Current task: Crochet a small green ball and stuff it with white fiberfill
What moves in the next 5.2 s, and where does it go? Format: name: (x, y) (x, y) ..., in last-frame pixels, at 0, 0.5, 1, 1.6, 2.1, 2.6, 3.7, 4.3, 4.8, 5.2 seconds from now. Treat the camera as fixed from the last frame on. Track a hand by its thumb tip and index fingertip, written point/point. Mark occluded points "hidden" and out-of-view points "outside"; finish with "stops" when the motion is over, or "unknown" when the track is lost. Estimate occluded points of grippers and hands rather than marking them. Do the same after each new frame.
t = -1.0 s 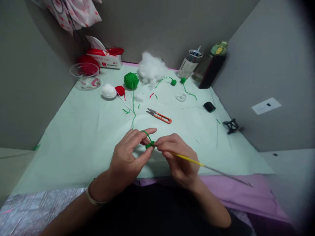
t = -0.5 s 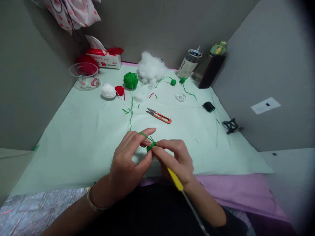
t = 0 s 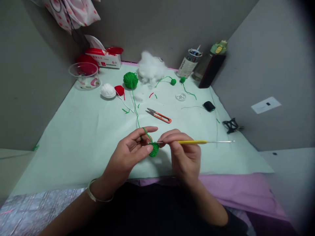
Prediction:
yellow-handled crochet hook: (192, 142) (187, 134) (190, 139) (196, 144) (188, 176) (193, 163) (190, 133) (191, 142) (198, 137) (209, 134)
green crochet piece: (154, 150) (149, 152) (157, 151) (150, 148) (148, 145) (149, 144) (149, 152) (156, 149) (154, 144) (148, 141)
left hand: (155, 144)/(155, 128) (153, 150)/(162, 133) (157, 148)/(158, 130) (152, 149)/(156, 131) (149, 144)/(153, 128) (151, 144)/(154, 131) (155, 150)/(164, 132) (158, 143)/(157, 128) (156, 137)/(150, 118) (150, 134)/(151, 122)
right hand: (171, 141)/(162, 143) (177, 135)/(170, 140) (173, 139)/(165, 141) (172, 144)/(164, 147) (163, 156)/(154, 154) (164, 152)/(154, 151) (177, 134)/(170, 139) (171, 139)/(163, 140) (173, 136)/(165, 136) (187, 133)/(179, 134)

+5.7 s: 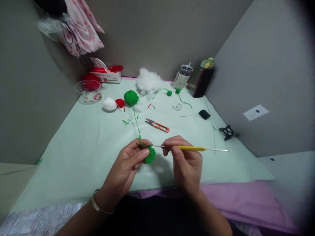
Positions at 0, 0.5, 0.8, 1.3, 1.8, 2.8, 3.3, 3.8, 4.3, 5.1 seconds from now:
yellow-handled crochet hook: (191, 148) (181, 166) (194, 147) (183, 142) (181, 148) (192, 160) (178, 195) (169, 203) (166, 197) (192, 153)
green crochet piece: (150, 155) (154, 161) (148, 154) (157, 159) (153, 159) (147, 159) (145, 156) (145, 153) (145, 151) (147, 156)
left hand: (152, 148)/(150, 145) (159, 157)/(146, 126) (151, 145)/(153, 134) (158, 161)/(155, 136) (153, 157)/(144, 127) (151, 156)/(149, 136) (150, 155)/(147, 135) (153, 152)/(147, 133) (150, 150)/(141, 128) (154, 158)/(150, 132)
right hand: (171, 145)/(166, 145) (157, 154)/(150, 148) (174, 145)/(166, 146) (170, 144)/(164, 145) (162, 152)/(158, 150) (166, 158)/(158, 158) (156, 166)/(146, 166) (152, 165)/(144, 166) (153, 162)/(145, 158) (171, 154)/(166, 152)

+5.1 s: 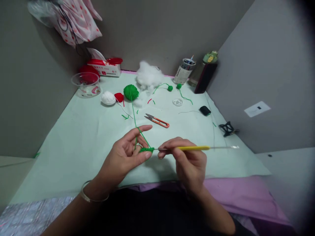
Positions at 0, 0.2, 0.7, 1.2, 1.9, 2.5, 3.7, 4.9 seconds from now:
yellow-handled crochet hook: (193, 148) (191, 141) (173, 176) (182, 144) (190, 147) (172, 189) (192, 144) (185, 175)
green crochet piece: (147, 151) (147, 151) (151, 157) (153, 154) (147, 152) (151, 154) (145, 149) (146, 151)
left hand: (154, 152)/(151, 127) (153, 152)/(151, 127) (156, 147)/(152, 128) (157, 149)/(148, 126) (154, 150)/(144, 123) (157, 157)/(144, 124) (150, 143)/(155, 132) (146, 149)/(153, 134)
right hand: (172, 149)/(167, 147) (174, 142)/(168, 144) (155, 154)/(150, 149) (164, 144)/(159, 143) (168, 147)/(160, 148) (155, 160)/(147, 158) (172, 142)/(165, 142) (158, 157)/(151, 157)

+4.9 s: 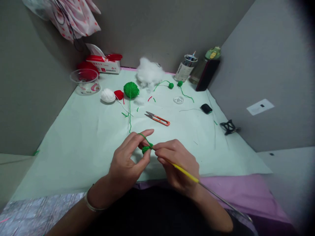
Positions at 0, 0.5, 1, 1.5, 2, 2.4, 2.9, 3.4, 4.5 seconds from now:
yellow-handled crochet hook: (186, 174) (196, 157) (173, 175) (185, 142) (185, 135) (190, 157) (196, 147) (196, 162) hidden
green crochet piece: (147, 149) (145, 151) (153, 158) (158, 155) (150, 154) (147, 151) (150, 152) (147, 148) (152, 147)
left hand: (147, 147)/(153, 132) (152, 147)/(155, 130) (156, 148)/(152, 126) (157, 153)/(160, 133) (157, 156)/(157, 136) (152, 152)/(155, 136) (153, 149)/(154, 134) (151, 148)/(153, 133) (157, 147)/(153, 126)
right hand: (159, 156)/(152, 155) (170, 151)/(162, 148) (155, 154)/(148, 146) (165, 142)/(160, 142) (171, 139)/(164, 143) (164, 153)/(156, 154) (174, 145)/(167, 147) (168, 155)/(159, 156) unknown

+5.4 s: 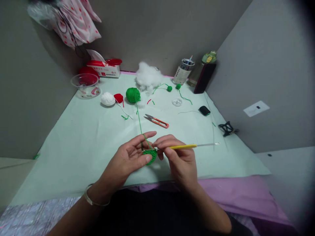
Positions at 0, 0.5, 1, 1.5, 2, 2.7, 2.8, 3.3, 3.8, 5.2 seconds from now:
yellow-handled crochet hook: (183, 147) (196, 152) (187, 147) (187, 138) (191, 155) (171, 192) (191, 170) (182, 168) (177, 138) hidden
green crochet piece: (151, 156) (148, 150) (157, 156) (150, 157) (147, 152) (150, 154) (148, 157) (150, 155) (152, 155) (156, 143)
left hand: (153, 154)/(155, 132) (151, 146)/(157, 138) (153, 153)/(157, 137) (151, 158)/(156, 140) (147, 153)/(156, 140) (154, 155)/(156, 138) (151, 152)/(154, 140) (155, 150)/(152, 133) (155, 149)/(150, 146) (163, 139)/(165, 144)
right hand: (165, 147)/(158, 148) (172, 147)/(165, 145) (167, 145)/(160, 144) (171, 142)/(164, 146) (167, 153)/(158, 153) (154, 160)/(147, 157) (164, 157)/(156, 154) (158, 154)/(150, 150) (164, 140)/(157, 142) (148, 110)/(144, 109)

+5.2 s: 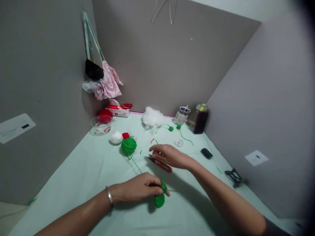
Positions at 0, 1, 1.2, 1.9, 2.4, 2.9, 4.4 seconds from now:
green crochet piece: (159, 198) (149, 166) stops
large green yarn ball: (128, 146) (127, 134) (131, 135) (133, 139) (127, 134) (134, 137) (121, 128)
small white fiberfill tuft: hidden hidden (137, 135) (138, 158) (147, 148) hidden hidden
left hand: (167, 193)/(169, 200) (128, 137)/(128, 135) (131, 143)/(128, 136) (131, 146)/(130, 135) (127, 143)/(124, 133) (132, 148)/(131, 139) (117, 138)/(121, 138)
right hand: (152, 155)/(148, 153) (135, 147)/(130, 131) (136, 146)/(135, 129) (137, 146)/(136, 133) (145, 142)/(146, 144) (140, 149)/(135, 134) (125, 125)/(125, 124)

